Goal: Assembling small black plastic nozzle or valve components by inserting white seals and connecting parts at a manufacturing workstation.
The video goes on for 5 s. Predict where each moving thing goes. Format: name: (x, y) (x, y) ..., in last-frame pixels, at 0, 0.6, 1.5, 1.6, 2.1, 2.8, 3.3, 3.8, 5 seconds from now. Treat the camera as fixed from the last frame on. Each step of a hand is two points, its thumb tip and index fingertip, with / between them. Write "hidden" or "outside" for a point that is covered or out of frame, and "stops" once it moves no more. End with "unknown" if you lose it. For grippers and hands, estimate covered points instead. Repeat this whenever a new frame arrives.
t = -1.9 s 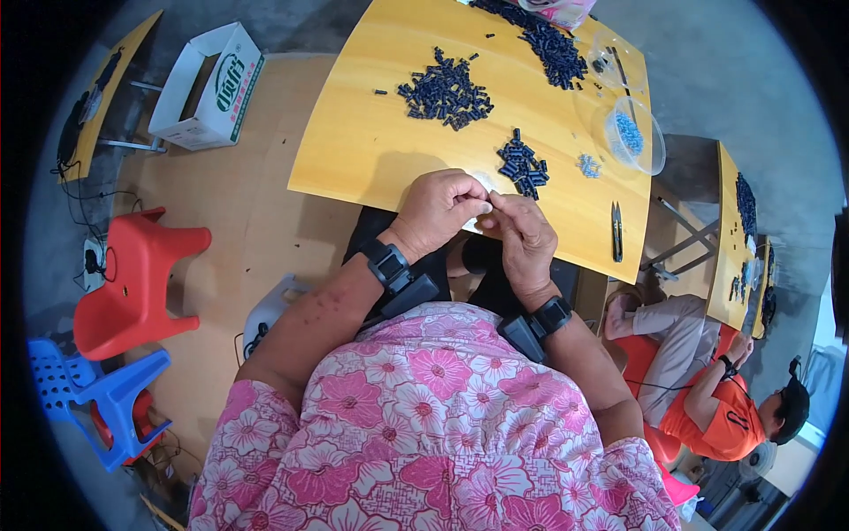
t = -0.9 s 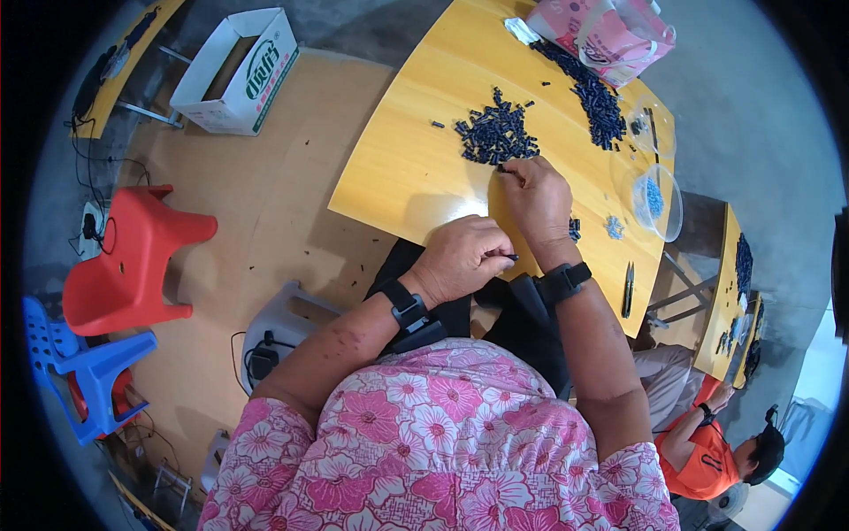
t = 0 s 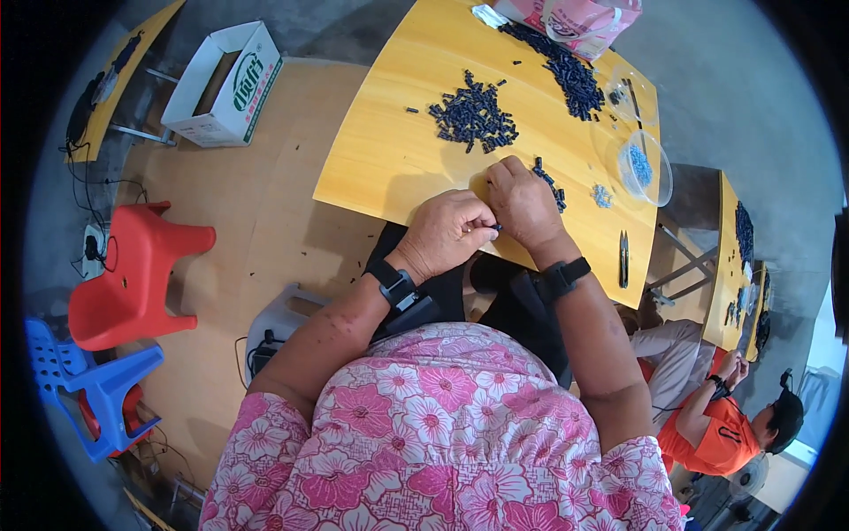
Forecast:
right hand: (494, 190)/(495, 181) (501, 184)/(501, 169) (510, 217)/(504, 211) (511, 217)/(504, 211) (509, 218)/(505, 218) (502, 220)/(495, 221) (511, 216)/(499, 211) (509, 215)/(501, 214) (458, 181)/(459, 157)

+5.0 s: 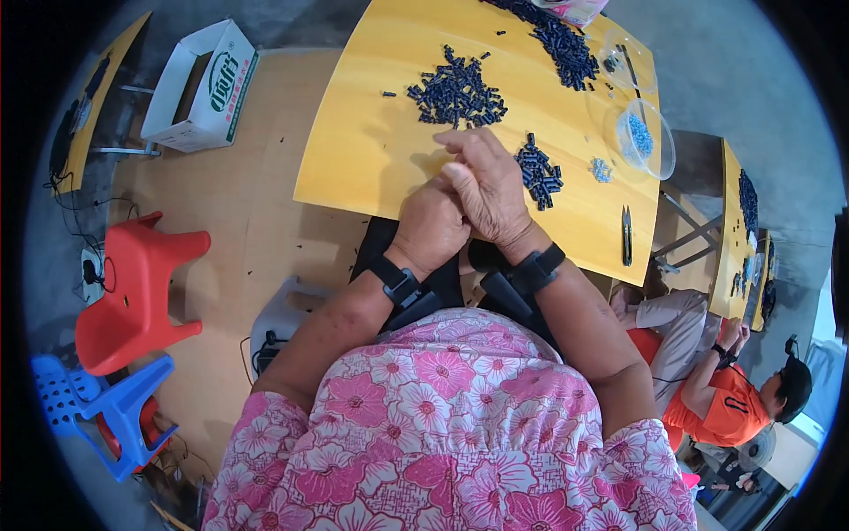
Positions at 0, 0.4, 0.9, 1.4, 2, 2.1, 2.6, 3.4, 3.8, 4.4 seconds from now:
black plastic nozzle body: hidden hidden hidden hidden (486, 214) (486, 217) (507, 260) (653, 329) hidden hidden
left hand: (478, 209)/(474, 198) (481, 207)/(474, 185) (481, 223)/(474, 193) (477, 219)/(472, 195) (476, 219)/(472, 209) (479, 224)/(476, 219) (506, 267)/(503, 272) (492, 288)/(492, 284) (470, 279)/(474, 277) (460, 272)/(476, 275)
right hand: (444, 168)/(443, 142) (424, 194)/(429, 160) (422, 203)/(425, 164) (423, 203)/(422, 164) (477, 168)/(461, 156) (507, 181)/(492, 166) (510, 278)/(510, 255) (645, 334)/(655, 319) (585, 309)/(586, 301) (574, 305)/(573, 296)

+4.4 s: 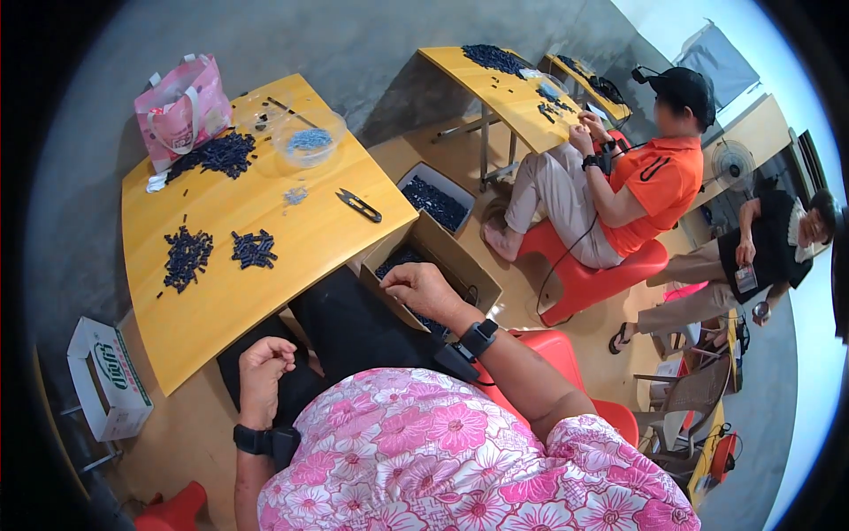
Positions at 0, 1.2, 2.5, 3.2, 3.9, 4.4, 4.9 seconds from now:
black plastic nozzle body: hidden hidden hidden (257, 271) (263, 302) (277, 312) (286, 323)
left hand: (284, 358)/(290, 350) (282, 353)/(291, 349) (239, 293)/(235, 284) (252, 276)/(248, 272) (261, 308)/(263, 304) (272, 322)/(272, 317) (287, 331)/(288, 327)
right hand: (391, 290)/(387, 285) (340, 229)/(332, 216) (305, 261)/(300, 260) (304, 263)/(301, 261) (275, 304)/(261, 294) (283, 312)/(274, 313) (293, 320)/(283, 322)

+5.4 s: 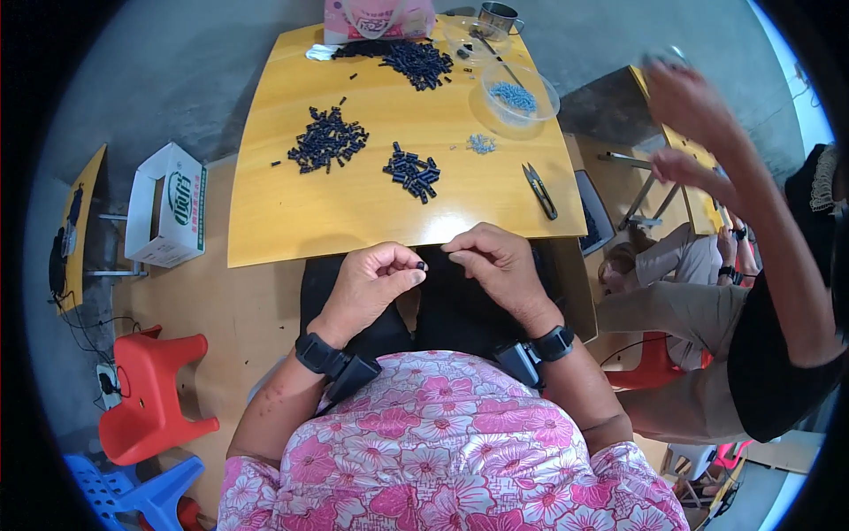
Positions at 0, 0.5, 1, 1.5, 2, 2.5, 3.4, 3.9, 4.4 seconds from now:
black plastic nozzle body: (422, 265) (428, 265) (427, 269) (425, 260) (409, 252) (415, 251) (408, 229) stops
tiny pale seal: hidden hidden hidden hidden (445, 211) (418, 232) (411, 221) (413, 221) hidden
left hand: (418, 276)/(420, 271) (424, 274)/(426, 268) (424, 277)/(426, 272) (421, 272)/(423, 267) (404, 265)/(405, 258) (406, 268)/(410, 260) (402, 239)/(403, 236) stops
right hand: (456, 258)/(451, 251) (495, 177)/(493, 170) (464, 153)/(460, 152) (467, 167)/(465, 166) (453, 214)/(446, 202) (428, 235)/(420, 217) (424, 222)/(414, 203) (426, 221)/(415, 206) (428, 230)/(415, 206)

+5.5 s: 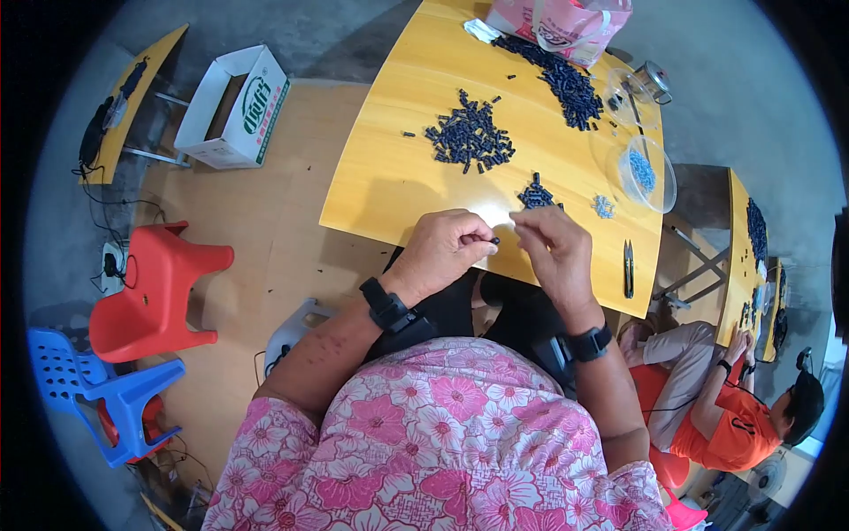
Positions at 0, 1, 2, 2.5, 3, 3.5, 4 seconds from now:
black plastic nozzle body: (494, 240) (488, 239) (502, 247) (498, 251) (507, 250) (516, 264) (514, 267)
small black plastic insert: (480, 169) (485, 200) hidden hidden (517, 254) (525, 268) (522, 271)
left hand: (489, 249)/(486, 241) (481, 248)/(478, 240) (496, 259)/(497, 253) (499, 261)/(498, 255) (504, 260)/(503, 253) (511, 274)/(510, 270) (508, 274)/(507, 271)
right hand: (524, 233)/(515, 221) (491, 213)/(495, 203) (516, 268)/(515, 256) (509, 258)/(502, 249) (524, 249)/(512, 250) (530, 256)/(521, 253) (527, 261)/(523, 257)

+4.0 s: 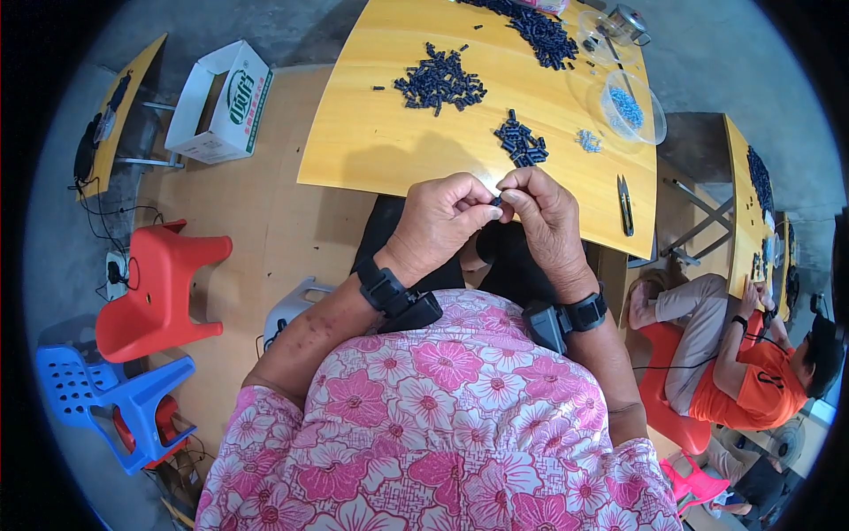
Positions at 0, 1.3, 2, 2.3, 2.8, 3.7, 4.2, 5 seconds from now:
black plastic nozzle body: (496, 202) (494, 198) (473, 185) (471, 185) (472, 184) (474, 183) hidden hidden
left hand: (490, 210)/(489, 208) (487, 209)/(487, 205) (465, 185)/(460, 183) (463, 185)/(462, 182) (467, 186)/(464, 184) (465, 188)/(464, 184) (464, 184)/(460, 173) (460, 188)/(457, 167)
right hand: (508, 193)/(504, 191) (503, 194)/(497, 196) (481, 178)/(483, 182) (478, 179)/(480, 176) (477, 180)/(484, 175) (487, 137)/(482, 137) (417, 146)/(420, 128) (403, 171)/(415, 139)

